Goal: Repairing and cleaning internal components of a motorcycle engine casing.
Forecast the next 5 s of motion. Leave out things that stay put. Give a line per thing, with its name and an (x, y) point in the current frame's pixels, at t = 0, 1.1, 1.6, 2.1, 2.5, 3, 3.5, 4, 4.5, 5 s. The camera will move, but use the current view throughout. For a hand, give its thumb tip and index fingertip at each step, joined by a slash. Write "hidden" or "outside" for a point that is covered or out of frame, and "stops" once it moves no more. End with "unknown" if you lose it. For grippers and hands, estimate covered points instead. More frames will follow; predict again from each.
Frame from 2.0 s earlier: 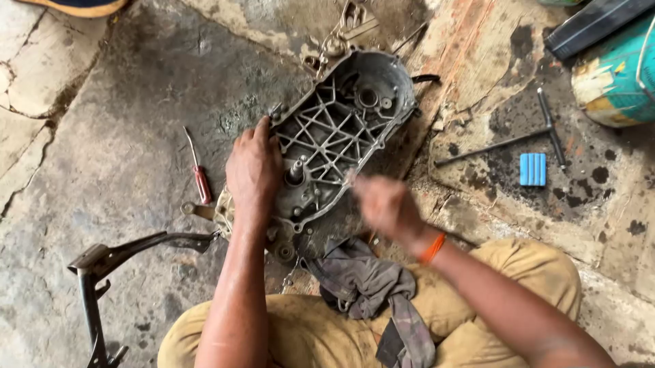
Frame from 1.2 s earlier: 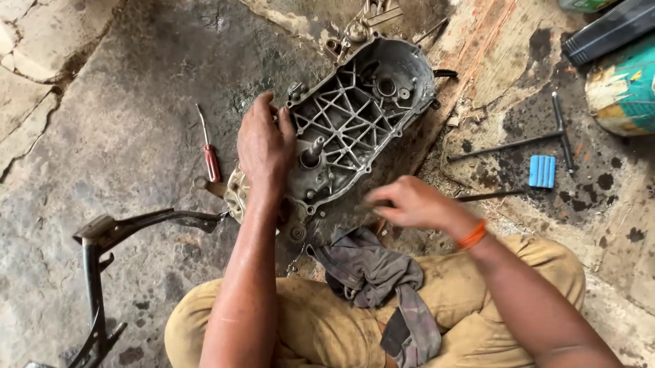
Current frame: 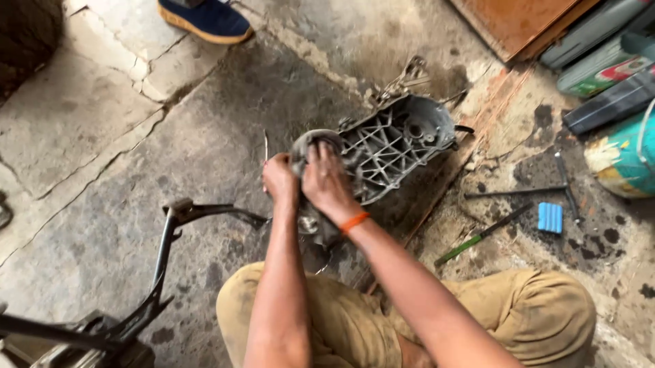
grey cloth rag: (319, 164) (338, 195) (386, 188) (415, 148) (431, 126) (440, 137) (418, 109) (417, 145) (402, 122) (415, 124)
left hand: (290, 156)/(289, 153) (290, 145)/(291, 148) (309, 137)/(296, 158) (306, 142)/(294, 162) (306, 142)/(297, 162) (313, 151)/(297, 154) (321, 157)/(310, 160) (319, 156)/(307, 159) (320, 158)/(312, 159) (323, 160)/(315, 158)
right hand: (309, 165)/(316, 144) (321, 204)/(328, 192) (408, 175)/(411, 173) (389, 173)/(384, 190) (434, 141)/(443, 130) (404, 160)/(410, 158) (432, 128)/(418, 115) (408, 129)/(415, 145) (401, 125)/(405, 140) (424, 140)/(421, 129)

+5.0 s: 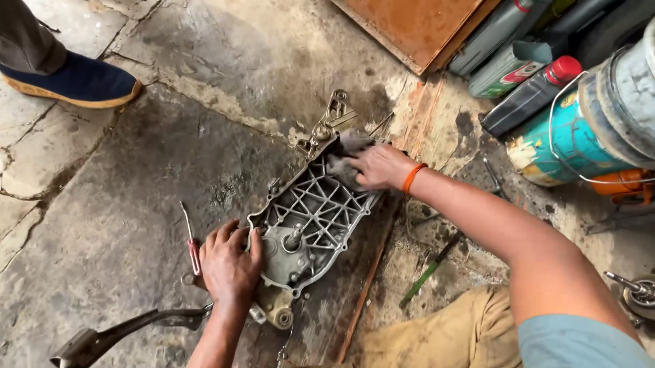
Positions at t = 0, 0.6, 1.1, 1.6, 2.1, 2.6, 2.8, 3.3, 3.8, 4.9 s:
grey cloth rag: (348, 159) (356, 177) (343, 175) (333, 139) (338, 138) (315, 138) (317, 128) (313, 124) (362, 163) (330, 214)
right hand: (362, 173)/(355, 161) (352, 160)/(356, 162) (344, 164)/(337, 163) (338, 138)/(336, 137) (342, 138)/(345, 134) (319, 139)/(325, 127) (330, 112)/(329, 99) (319, 113)/(317, 116) (365, 152)/(381, 155) (346, 227)/(355, 238)

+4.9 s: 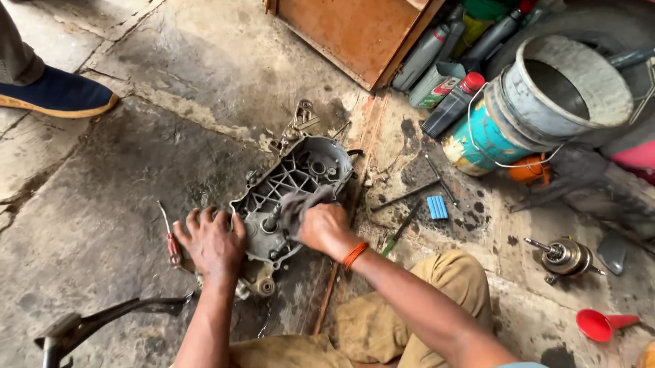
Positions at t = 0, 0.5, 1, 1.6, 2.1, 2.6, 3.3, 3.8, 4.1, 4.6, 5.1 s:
grey cloth rag: (302, 206) (319, 132) (246, 193) (263, 157) (283, 208) (310, 357) (236, 229) (259, 201) (226, 229) (252, 210) (240, 241)
left hand: (236, 219)/(226, 217) (237, 214)/(217, 214) (233, 215)/(210, 212) (238, 210)/(219, 207) (230, 212)/(214, 211) (235, 219)/(257, 205) (246, 222)/(226, 208) (254, 201)/(245, 174) (283, 156)/(281, 150) (256, 209)/(252, 194) (258, 248)/(246, 254)
right hand: (317, 216)/(325, 226) (316, 142)/(322, 134) (255, 193)/(248, 197) (276, 145)/(281, 153) (302, 263)/(315, 265) (320, 345)/(296, 318) (294, 211)/(292, 205) (287, 216)/(288, 208) (283, 213)/(287, 203) (281, 214)/(287, 204) (283, 206)/(283, 206)

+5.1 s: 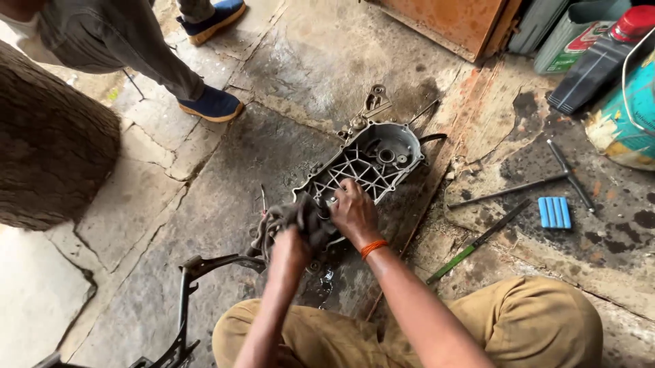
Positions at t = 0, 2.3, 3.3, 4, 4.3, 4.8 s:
metal engine casing: (348, 179) (348, 179) (348, 179) (354, 188) (349, 188) (341, 191)
right hand: (338, 198)/(340, 198) (409, 340)/(336, 271) (387, 252)/(382, 241) (400, 188)/(398, 186) (400, 179)/(395, 183) (391, 180)/(376, 181)

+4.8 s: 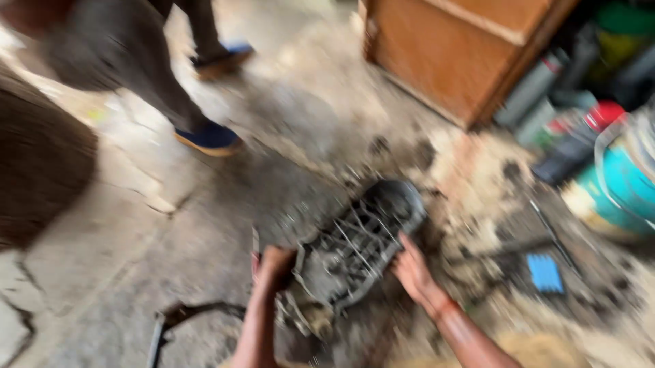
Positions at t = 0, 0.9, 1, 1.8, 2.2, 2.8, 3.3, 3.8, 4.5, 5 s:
metal engine casing: (353, 245) (357, 256) (358, 259) (373, 261) (367, 265) (357, 286) (348, 269) (343, 268) (339, 244) (328, 276)
left hand: (303, 263)/(300, 264) (291, 267)/(282, 269) (286, 271)/(279, 276) (299, 291)/(287, 290) (289, 280)/(271, 279) (197, 312)/(206, 328) (248, 278)/(261, 291) (253, 270)/(267, 283) (220, 272)/(220, 274) (215, 290)/(211, 288)
right hand: (407, 242)/(388, 239) (387, 249)/(387, 250) (385, 250)/(392, 267) (427, 211)/(443, 204) (387, 170)/(432, 156) (398, 180)/(428, 159) (387, 171)/(425, 146) (404, 180)/(423, 156) (508, 173)/(457, 182) (458, 214)/(449, 210)

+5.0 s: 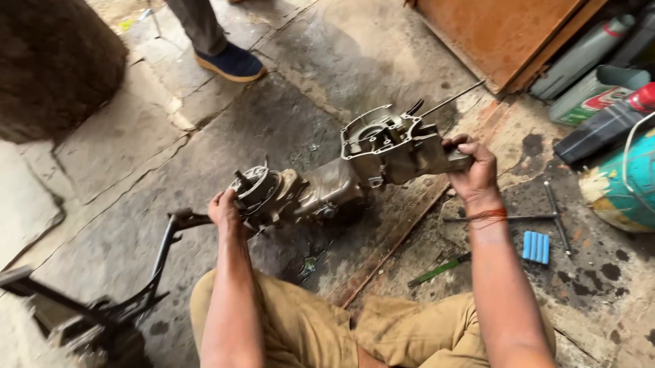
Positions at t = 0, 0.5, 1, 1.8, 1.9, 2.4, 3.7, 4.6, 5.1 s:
metal engine casing: (333, 182) (330, 184) (339, 195) (337, 176) (337, 177) (329, 178) (356, 173) stops
grey cloth rag: hidden hidden hidden hidden hidden hidden (283, 336) (293, 229) (408, 312)
left hand: (228, 189)/(224, 189) (233, 192)/(238, 191) (240, 204)/(244, 207) (200, 179)/(229, 190) (203, 181)/(228, 202) (232, 192)/(231, 204) (245, 327)/(243, 322) (295, 229)/(293, 228) (390, 266)/(431, 248)
right hand: (466, 145)/(458, 141) (473, 183)/(458, 171) (467, 179)/(467, 192) (466, 161)/(454, 174) (464, 156)/(447, 173) (451, 161)/(446, 175) (448, 181)/(449, 162) (441, 284)/(441, 293) outside

